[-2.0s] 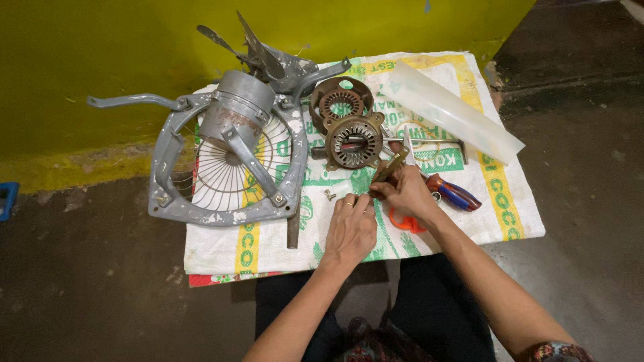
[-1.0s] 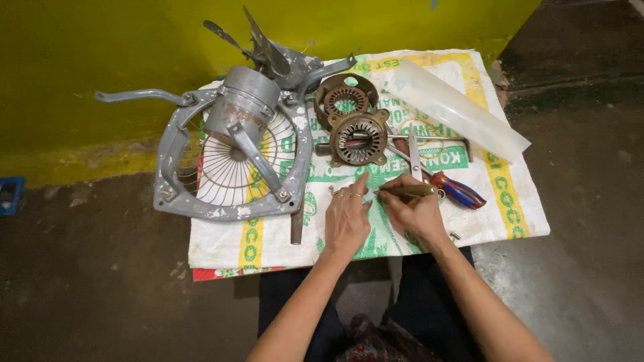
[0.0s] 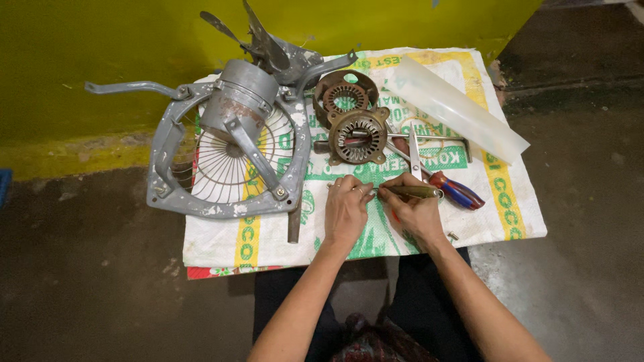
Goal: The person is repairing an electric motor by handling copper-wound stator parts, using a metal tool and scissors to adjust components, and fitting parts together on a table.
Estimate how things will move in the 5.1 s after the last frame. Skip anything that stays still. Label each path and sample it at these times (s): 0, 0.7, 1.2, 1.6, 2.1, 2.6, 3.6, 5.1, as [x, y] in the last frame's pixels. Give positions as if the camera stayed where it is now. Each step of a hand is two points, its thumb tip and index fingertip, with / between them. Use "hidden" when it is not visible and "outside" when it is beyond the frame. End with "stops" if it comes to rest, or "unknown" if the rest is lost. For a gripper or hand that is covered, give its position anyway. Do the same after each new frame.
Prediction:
olive-brass pen-like tool: [411, 191] [410, 194] [410, 193] [409, 195] [408, 197] [406, 198] [405, 161] [389, 159]
right hand: [381, 192]/[383, 188] [379, 199]/[382, 193] [382, 198]/[378, 190] [384, 199]/[380, 192] [380, 196]/[382, 191] [384, 197]/[384, 192] [384, 175]/[409, 147] [376, 190]/[374, 188]

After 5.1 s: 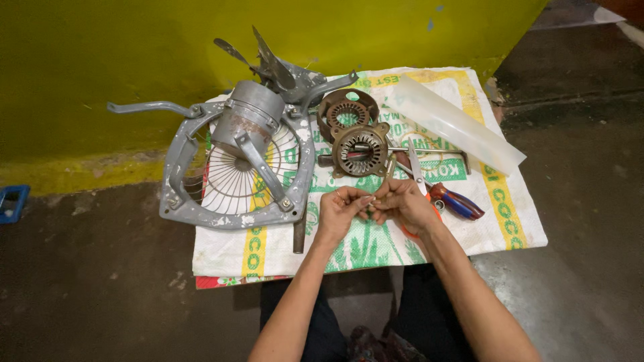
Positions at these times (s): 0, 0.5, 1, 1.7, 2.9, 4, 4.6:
right hand: [378, 201]/[376, 199] [368, 207]/[370, 197] [370, 206]/[370, 198] [373, 200]/[373, 205] [373, 200]/[370, 182] [372, 203]/[370, 198] [367, 206]/[365, 201]

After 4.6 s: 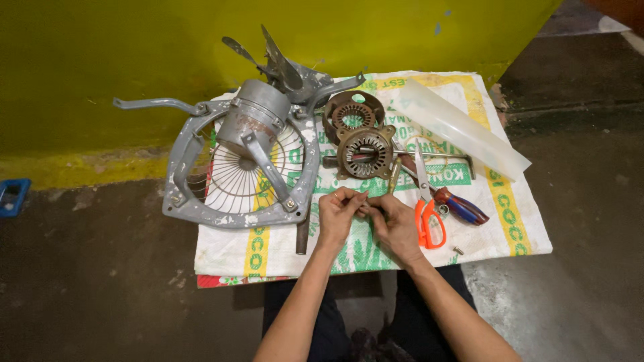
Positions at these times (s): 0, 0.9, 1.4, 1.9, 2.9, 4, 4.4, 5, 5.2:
brass-colored stator with four lugs: [364, 154] [364, 154] [364, 154] [376, 161] [368, 161] [370, 165] [365, 166] stops
small translucent plastic insulation piece: [365, 202] [370, 199] [362, 203] [365, 202] [365, 188] [364, 184] hidden hidden hidden
left hand: [364, 194]/[364, 198] [366, 195]/[367, 194] [380, 123]/[374, 115] [397, 141]/[385, 129] [370, 137]/[379, 134] [374, 147]/[381, 142] [365, 142]/[375, 139] stops
right hand: [371, 209]/[369, 204] [370, 207]/[372, 194] [369, 204]/[373, 202] [368, 203]/[375, 203] [369, 189]/[371, 186] [367, 186]/[369, 186] [366, 188]/[367, 185] stops

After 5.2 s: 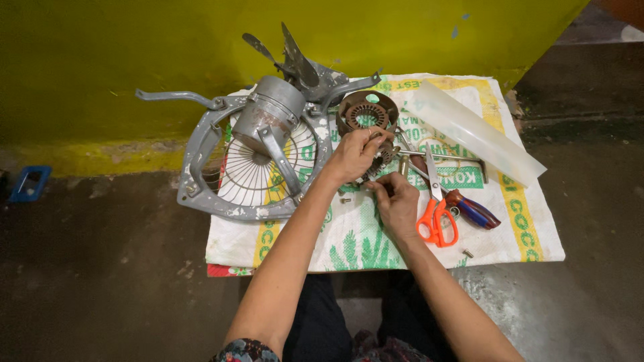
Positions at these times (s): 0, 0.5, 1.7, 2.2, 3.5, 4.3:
brass-colored stator with four lugs: [378, 161] [378, 162] [375, 164] [379, 164] [377, 166] [369, 149]
left hand: [380, 138]/[389, 134] [382, 145]/[391, 144] [383, 146]/[393, 144] [386, 145]/[394, 141] [382, 145]/[385, 140] [360, 122]/[371, 126]
right hand: [373, 183]/[379, 186] [370, 183]/[376, 186] [369, 186]/[378, 188] [371, 183]/[378, 186] [370, 185]/[376, 187] [377, 178]/[396, 166]

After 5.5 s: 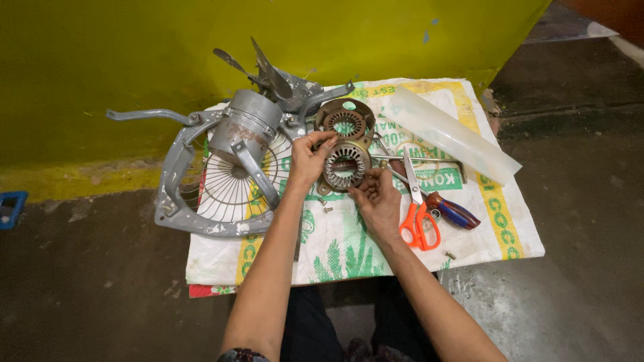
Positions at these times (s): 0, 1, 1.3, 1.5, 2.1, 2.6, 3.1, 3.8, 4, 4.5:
left hand: [334, 142]/[335, 135] [341, 199]/[340, 182] [346, 200]/[343, 196] [348, 203]/[344, 201] [348, 204]/[348, 200] [347, 200]/[344, 198] [349, 199]/[345, 199] [346, 198]/[344, 199] [345, 199]/[345, 200] [346, 205]/[346, 202]
right hand: [349, 190]/[366, 175] [349, 212]/[347, 190] [349, 210]/[350, 188] [350, 209]/[354, 186] [359, 196]/[359, 186] [353, 203]/[356, 202] [354, 201]/[351, 196] [355, 201]/[355, 202] stops

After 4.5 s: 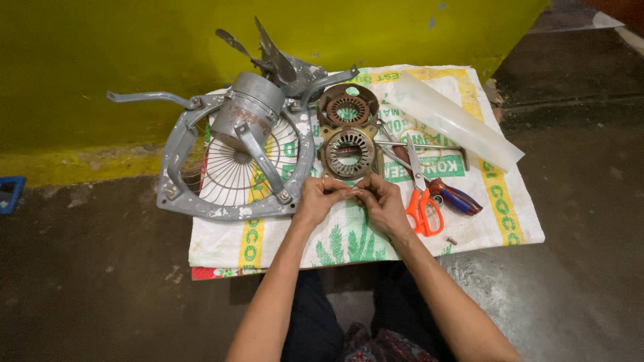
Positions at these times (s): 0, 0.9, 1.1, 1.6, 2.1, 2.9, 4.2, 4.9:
olive-brass pen-like tool: [380, 163] [380, 163] [380, 163] [380, 163] [380, 163] [380, 163] [385, 180] [401, 168]
small translucent plastic insulation piece: [355, 188] [355, 191] [355, 192] hidden hidden [368, 185] [362, 188] [369, 196]
left hand: [350, 192]/[350, 189] [353, 196]/[348, 196] [353, 193]/[346, 196] [351, 193]/[345, 193] [351, 195]/[347, 193] [367, 179]/[365, 183] [360, 191]/[353, 194] [363, 198]/[367, 193]
right hand: [357, 191]/[357, 191] [356, 195]/[355, 194] [361, 193]/[354, 190] [356, 189]/[358, 194] [357, 184]/[359, 189] [376, 176]/[371, 181] [392, 178]/[392, 181] [392, 186]/[396, 151]

